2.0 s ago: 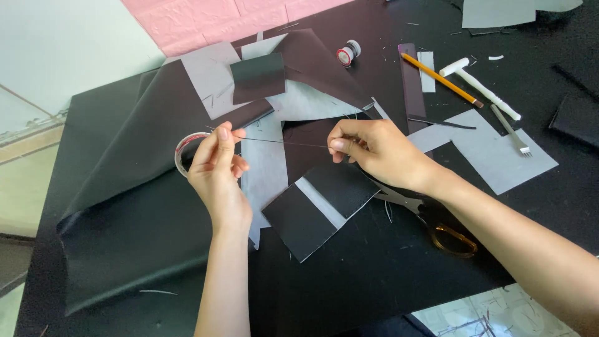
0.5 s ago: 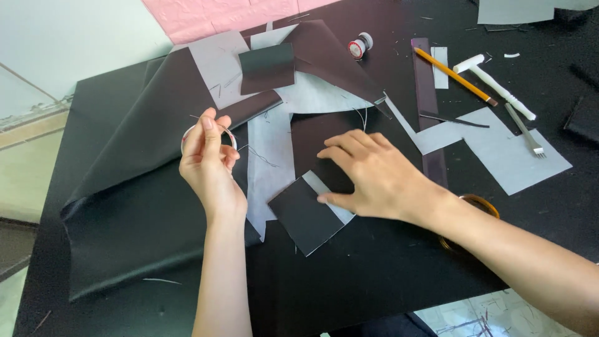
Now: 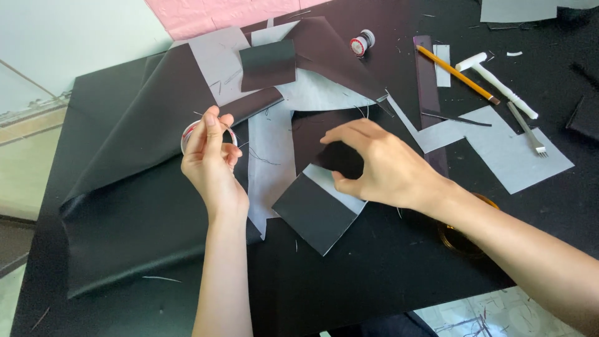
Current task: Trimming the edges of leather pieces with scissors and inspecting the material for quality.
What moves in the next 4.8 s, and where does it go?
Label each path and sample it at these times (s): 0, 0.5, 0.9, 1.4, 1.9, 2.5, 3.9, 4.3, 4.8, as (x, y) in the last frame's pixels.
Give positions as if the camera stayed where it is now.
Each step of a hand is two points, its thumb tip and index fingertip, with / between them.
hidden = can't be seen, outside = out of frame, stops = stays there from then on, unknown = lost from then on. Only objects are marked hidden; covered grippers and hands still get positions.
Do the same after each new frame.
black stitched leather wallet: (326, 194) (329, 178) (332, 181) (331, 211) (313, 223) (331, 205) (322, 158) (323, 155) (334, 153)
needle with black thread: (245, 145) (248, 147) (250, 148) (248, 153) (252, 156) (251, 157) hidden hidden hidden
left hand: (210, 116)/(214, 108) (214, 115)/(224, 112) (217, 116)/(227, 113) (218, 117)/(227, 112) (222, 117)/(228, 112) (222, 118)/(227, 111) (281, 149)/(285, 147) (286, 150)/(289, 148) (293, 149)/(293, 145)
right hand: (339, 173)/(324, 142) (327, 169)/(319, 115) (329, 184)/(308, 130) (347, 185)/(305, 194) (318, 224)/(297, 215) (311, 224)/(311, 188) (338, 134)/(320, 148) (339, 133)/(319, 145) (339, 136)/(321, 140)

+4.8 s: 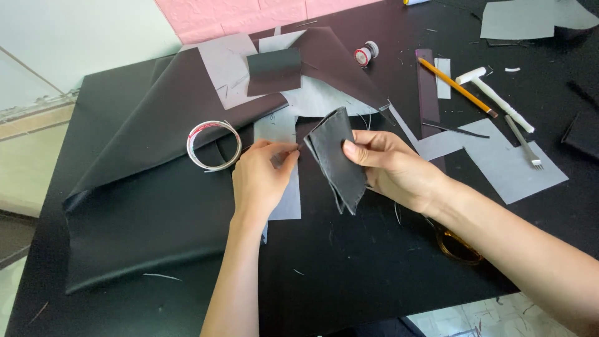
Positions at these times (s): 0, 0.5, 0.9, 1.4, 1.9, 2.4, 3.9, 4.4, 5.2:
black stitched leather wallet: (335, 159) (340, 127) (331, 138) (327, 159) (338, 160) (331, 133) (339, 144) (329, 152) (289, 136)
left hand: (295, 154)/(295, 150) (271, 127)/(274, 127) (283, 134)/(307, 131) (305, 154)/(305, 163) (262, 133)/(314, 130) (317, 139)/(301, 108) (328, 146)/(317, 118) (298, 134)/(299, 121) (295, 127)/(311, 107)
right hand: (341, 143)/(322, 146) (362, 113)/(346, 125) (342, 127)/(330, 132) (346, 131)/(321, 133) (348, 135)/(345, 120) (342, 127)/(341, 111) (356, 118)/(350, 125) (340, 134)/(331, 132) (382, 135)/(384, 143)

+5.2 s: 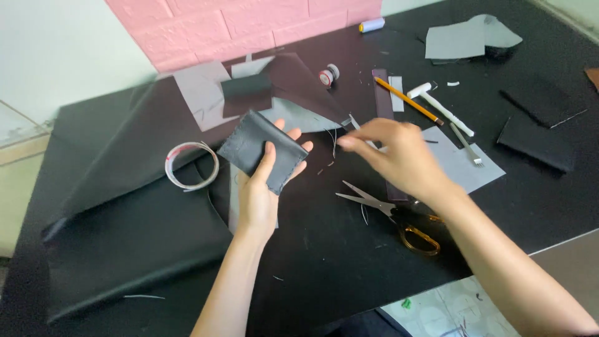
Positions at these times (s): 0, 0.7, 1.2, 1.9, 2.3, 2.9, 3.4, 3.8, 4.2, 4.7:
black stitched leather wallet: (262, 151) (280, 162) (273, 166) (311, 186) (314, 186) (281, 167) (280, 163) (286, 171) (291, 172) (296, 174)
orange-handled scissors: (392, 211) (409, 217) (426, 178) (377, 187) (382, 186) (346, 115) (330, 148) (324, 151) stops
left hand: (267, 143)/(281, 124) (295, 162)/(302, 137) (280, 147)/(300, 144) (328, 182)/(325, 189) (333, 184)/(324, 191) (282, 152)/(278, 143) (279, 157)/(277, 153) (290, 157)/(288, 147) (289, 158)/(289, 154) (296, 159)/(299, 168)
right hand: (343, 145)/(346, 152) (430, 238)/(434, 217) (423, 211)/(424, 200) (386, 213)/(395, 201) (392, 210)/(394, 198) (338, 131)/(340, 119) (354, 166)/(340, 146) (351, 163)/(337, 148) stops

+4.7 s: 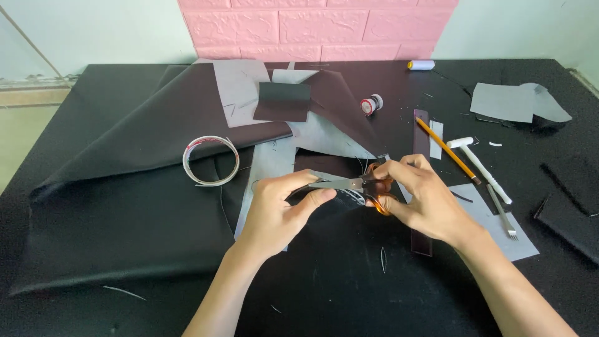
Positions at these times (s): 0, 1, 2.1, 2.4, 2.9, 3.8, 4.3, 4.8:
black stitched leather wallet: (329, 202) (334, 208) (343, 176) (344, 175) (350, 160) (343, 217) (342, 218) (340, 204)
orange-handled scissors: (358, 185) (362, 185) (403, 143) (405, 145) (414, 141) (409, 153) (405, 154) (405, 159)
left hand: (335, 186)/(333, 197) (337, 185)/(339, 196) (335, 181)/(329, 159) (316, 178)/(317, 171) (345, 190)/(335, 165) (347, 193)/(345, 200) (346, 195)/(342, 204) (345, 181)/(344, 184)
right hand: (381, 198)/(372, 182) (381, 197)/(376, 183) (380, 174)/(375, 173) (382, 175)/(375, 171) (385, 168)/(382, 169) (371, 192)/(370, 188) (369, 192)/(371, 190) (364, 196)/(372, 190)

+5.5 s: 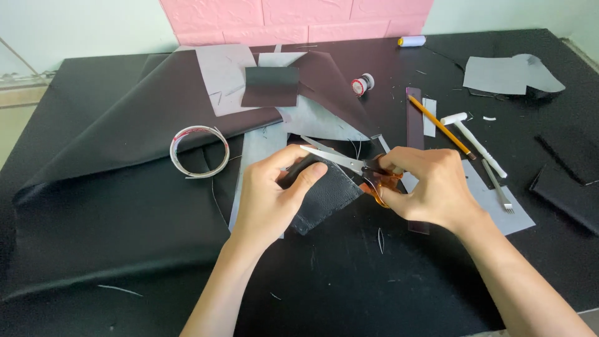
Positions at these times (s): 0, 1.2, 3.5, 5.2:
black stitched leather wallet: (324, 195) (323, 192) (341, 170) (333, 174)
orange-handled scissors: (360, 168) (357, 170) (395, 127) (385, 128)
right hand: (379, 186)/(378, 172) (374, 189)/(378, 178) (375, 157)/(374, 159) (367, 158)/(367, 160)

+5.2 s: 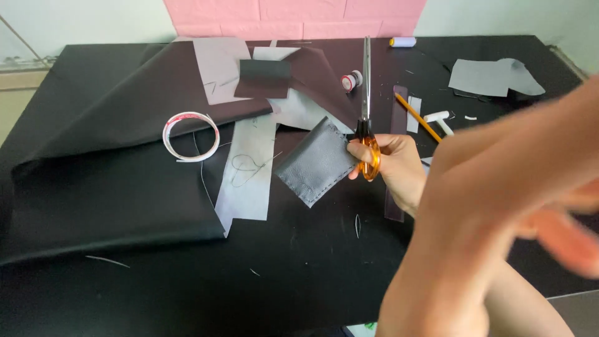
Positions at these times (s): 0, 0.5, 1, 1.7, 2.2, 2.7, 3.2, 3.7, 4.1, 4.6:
black stitched leather wallet: (316, 162) (319, 158) (318, 158) (328, 138) (328, 136) (336, 124) (337, 121) stops
orange-handled scissors: (366, 120) (369, 115) (367, 116) (386, 105) (383, 110) (392, 104) (395, 103) (394, 103) (395, 105) (391, 107)
right hand: (348, 148)/(349, 150) (349, 142)/(350, 147) (351, 143)/(351, 145) (363, 128)/(358, 142) (358, 136)/(357, 135) (368, 131)/(365, 133) (371, 129)/(368, 130) (369, 131)/(366, 132) (366, 132)/(366, 133) (377, 114)/(362, 130)

